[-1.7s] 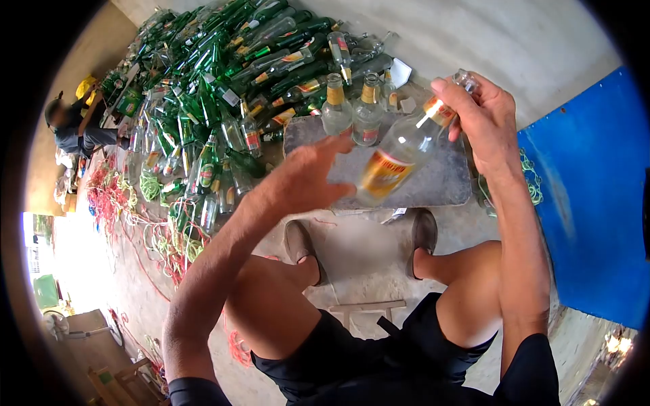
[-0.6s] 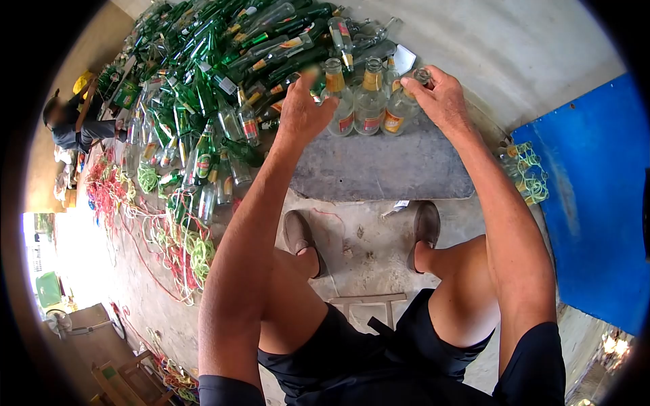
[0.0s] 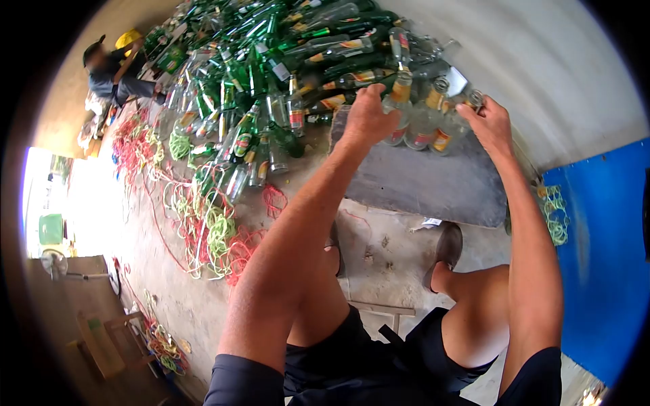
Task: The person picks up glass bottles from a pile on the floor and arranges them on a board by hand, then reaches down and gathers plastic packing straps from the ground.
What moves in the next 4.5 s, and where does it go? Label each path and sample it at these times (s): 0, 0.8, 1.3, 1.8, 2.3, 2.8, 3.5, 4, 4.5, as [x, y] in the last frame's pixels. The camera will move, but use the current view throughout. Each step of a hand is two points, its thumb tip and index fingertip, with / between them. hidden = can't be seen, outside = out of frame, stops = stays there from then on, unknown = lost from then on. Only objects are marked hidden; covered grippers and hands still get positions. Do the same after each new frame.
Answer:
unlabeled clear glass bottle: [277, 154] [277, 154] [277, 154] [277, 149] [281, 179] [278, 192] [382, 169] [397, 150] [403, 143]
left hand: [395, 113]/[379, 87] [315, 139]/[313, 141] [276, 176]/[268, 178] [284, 163]/[272, 165] [288, 198]/[273, 198] [290, 214]/[282, 214] [357, 197]/[358, 155] [379, 175]/[373, 147] [381, 168]/[375, 147]
right hand: [460, 107]/[465, 104] [457, 121]/[467, 110] [484, 150]/[496, 126] [496, 158]/[503, 134] [496, 163]/[504, 138] [478, 178]/[485, 157] [383, 155]/[397, 140] [390, 127]/[403, 126] [390, 121]/[405, 124]

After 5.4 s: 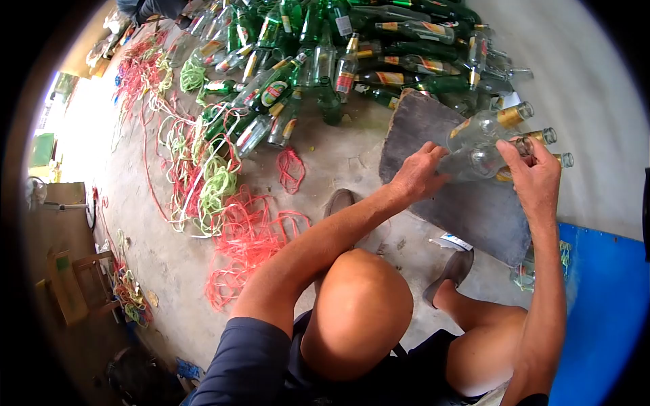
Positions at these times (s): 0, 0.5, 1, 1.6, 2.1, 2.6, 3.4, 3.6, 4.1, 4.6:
clear glass bottle with gold label: [285, 122] [285, 122] [285, 120] [288, 131] [292, 144] [290, 156] [442, 219] [502, 234] [525, 196] [514, 188]
left hand: [445, 177]/[445, 154] [311, 142]/[300, 136] [288, 142]/[272, 137] [291, 154]/[275, 152] [290, 168]/[275, 163] [296, 178]/[279, 170] [394, 238]/[414, 192] [415, 232]/[435, 190] [381, 195]/[376, 177] [367, 201]/[361, 186]
right hand: [503, 143]/[512, 155] [503, 155]/[517, 143] [525, 187]/[541, 162] [529, 194]/[541, 177] [538, 200]/[547, 186] [527, 211]/[535, 199] [474, 234]/[478, 220] [524, 229]/[523, 225] [539, 193]/[540, 192] [527, 183]/[530, 184]

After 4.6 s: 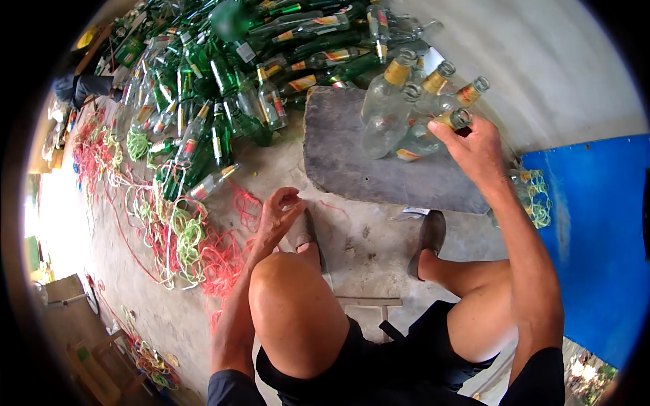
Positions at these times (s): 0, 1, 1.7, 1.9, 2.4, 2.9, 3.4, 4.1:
clear glass bottle with gold label: [211, 184] [210, 186] [216, 195] [215, 198] [229, 192] [330, 192] [458, 191] [467, 150]
left hand: [303, 204]/[296, 192] [226, 178]/[219, 169] [225, 187]/[223, 179] [225, 189]/[222, 185] [235, 193]/[225, 181] [341, 208]/[347, 180] [459, 194]/[463, 160] [429, 130]/[428, 121]
right hand: [436, 125]/[443, 125] [439, 132]/[449, 127] [454, 148]/[462, 131] [460, 152]/[468, 133] [437, 174]/[452, 153] [390, 229]/[410, 169] [491, 185]/[499, 176] [485, 143]/[493, 145]

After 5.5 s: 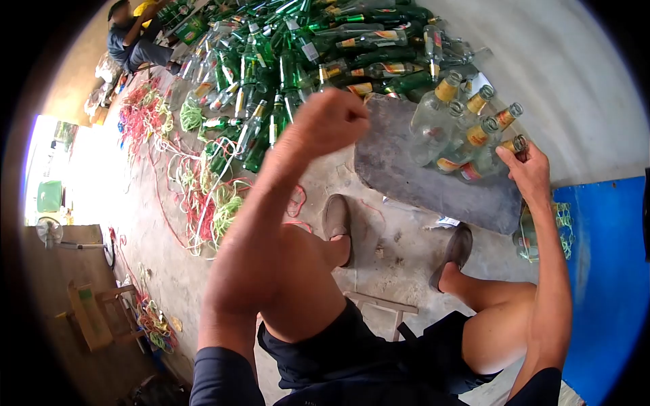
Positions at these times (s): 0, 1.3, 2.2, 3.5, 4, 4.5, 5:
clear glass bottle with gold label: hidden [331, 100] [333, 100] [465, 167] [490, 192] [487, 191] [485, 188]
left hand: [363, 124]/[361, 118] [336, 97]/[319, 93] [345, 98]/[325, 92] [447, 198]/[464, 150] [442, 204]/[461, 171] [423, 178]/[435, 157] [390, 181]/[401, 166]
right hand: [501, 148]/[510, 154] [535, 191]/[539, 171] [547, 193]/[548, 174] [485, 186]/[493, 164] [501, 187]/[507, 180] [501, 184]/[508, 185] [500, 181]/[505, 181]

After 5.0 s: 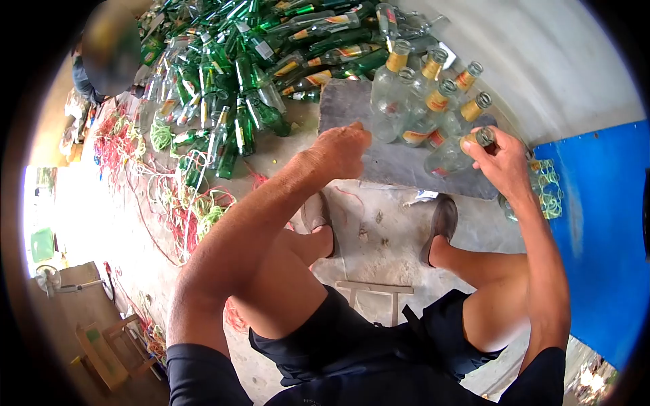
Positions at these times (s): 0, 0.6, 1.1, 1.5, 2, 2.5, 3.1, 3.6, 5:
green glass bottle: [271, 119] [271, 119] [271, 119] [271, 119] [258, 134] [252, 144] stops
clear glass bottle with gold label: [216, 140] [216, 140] [216, 140] [216, 140] [216, 140] [216, 140] [219, 134] [218, 136] [295, 128]
left hand: [353, 162]/[363, 145] [269, 156]/[269, 157] [246, 166]/[245, 167] [273, 112]/[255, 105] [254, 125]/[247, 124] [249, 137]/[240, 135] [222, 142]/[210, 130] [220, 144]/[210, 132] [312, 148]/[296, 107]
right hand: [468, 142]/[473, 142] [470, 154]/[477, 129] [498, 179]/[501, 149] [499, 192]/[506, 169] [510, 193]/[516, 163] [516, 194]/[519, 171] [527, 197]/[530, 186] [529, 195]/[539, 178] [514, 179]/[522, 172]

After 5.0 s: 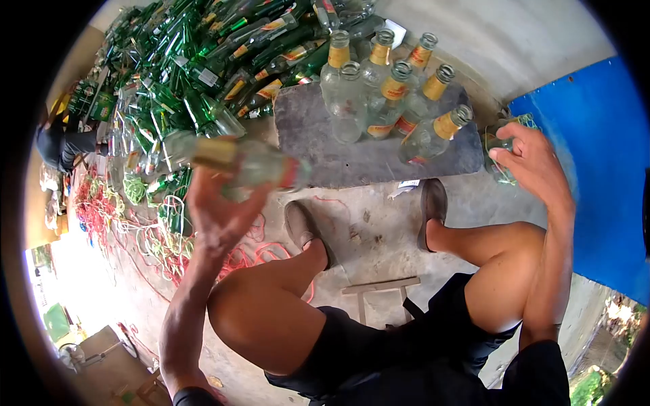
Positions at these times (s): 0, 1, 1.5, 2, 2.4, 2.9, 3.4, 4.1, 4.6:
clear glass bottle with gold label: [247, 162] [402, 141] [403, 142] [401, 133] [401, 132] [401, 132] [395, 138] stops
left hand: [266, 183]/[237, 143] [404, 157]/[403, 118] [402, 162]/[400, 119] [401, 161]/[388, 112] [399, 160]/[385, 119] [395, 161]/[375, 120] [320, 145]/[318, 143] [236, 136]/[227, 143] [240, 128]/[228, 135]
right hand: [498, 155]/[505, 144] [517, 163]/[522, 147] [505, 167]/[509, 145] [487, 164]/[489, 136] [482, 163]/[483, 135] [473, 163]/[476, 135] [477, 163]/[476, 135] [490, 158]/[480, 131] [488, 143]/[471, 118]

